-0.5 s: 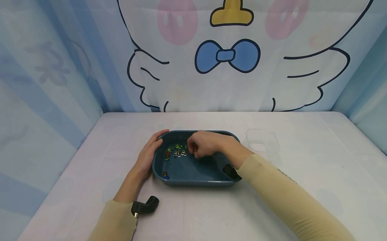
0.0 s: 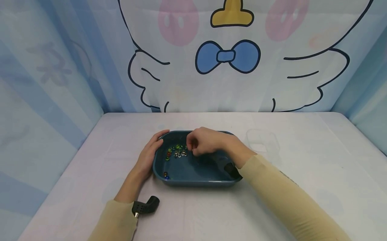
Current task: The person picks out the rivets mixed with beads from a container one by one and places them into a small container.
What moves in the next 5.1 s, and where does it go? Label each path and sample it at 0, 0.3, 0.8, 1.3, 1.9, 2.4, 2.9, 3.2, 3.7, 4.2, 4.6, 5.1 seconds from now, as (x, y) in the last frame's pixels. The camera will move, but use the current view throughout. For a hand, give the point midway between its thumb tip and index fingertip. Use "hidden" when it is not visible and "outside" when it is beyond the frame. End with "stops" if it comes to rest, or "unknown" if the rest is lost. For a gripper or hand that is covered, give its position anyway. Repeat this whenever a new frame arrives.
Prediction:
small silver rivet: (193, 153) (190, 148) (190, 145) (194, 137) (206, 131) (220, 131) (234, 132) (245, 132) (253, 136) (255, 139) (256, 156) (256, 156)
right hand: (194, 151) (193, 148) (192, 144) (196, 138) (209, 132) (222, 131) (237, 132) (246, 133) (254, 136) (258, 138) (255, 135) (250, 132)

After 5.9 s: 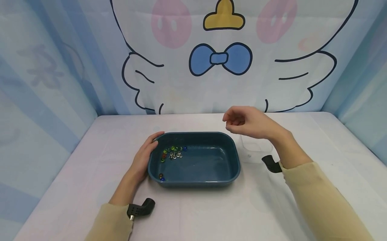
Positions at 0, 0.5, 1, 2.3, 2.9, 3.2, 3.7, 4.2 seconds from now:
right hand: (227, 126) (215, 125) (206, 125) (185, 135) (182, 142) (181, 144) (183, 149) (184, 153)

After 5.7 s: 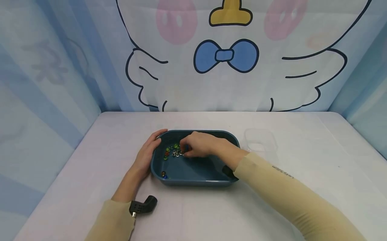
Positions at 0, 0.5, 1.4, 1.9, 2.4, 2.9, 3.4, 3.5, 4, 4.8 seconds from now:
small silver rivet: (183, 155) (184, 155) hidden hidden hidden (188, 150) (187, 145) (187, 143) (190, 134) (209, 121)
right hand: (184, 154) (186, 155) (190, 156) (191, 153) (191, 152) (189, 148) (189, 143) (189, 142) (192, 134) (212, 121)

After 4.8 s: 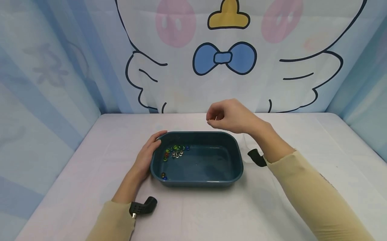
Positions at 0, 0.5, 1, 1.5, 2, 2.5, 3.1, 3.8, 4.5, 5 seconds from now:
small silver rivet: (208, 123) (223, 119) (238, 118) (248, 124) (249, 132) (249, 133) (249, 154) stops
right hand: (211, 123) (226, 121) (239, 119) (250, 125) (252, 131) (251, 134) (255, 134) (256, 132) (254, 130) (251, 127)

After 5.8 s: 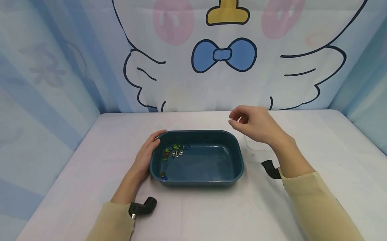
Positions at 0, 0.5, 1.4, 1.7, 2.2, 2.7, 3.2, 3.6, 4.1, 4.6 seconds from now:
right hand: (232, 122) (224, 120) (201, 119) (197, 121) (187, 130) (182, 139) (181, 144) (182, 146) (183, 149) (183, 151)

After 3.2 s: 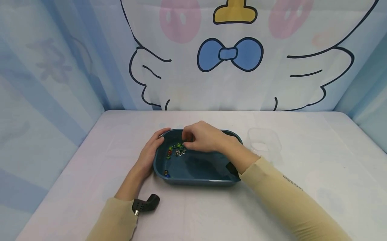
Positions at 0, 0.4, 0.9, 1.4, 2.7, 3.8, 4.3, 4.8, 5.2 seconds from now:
right hand: (185, 143) (186, 145) (187, 147) (187, 150) (188, 157) (193, 156) (192, 154) (191, 153) (191, 151)

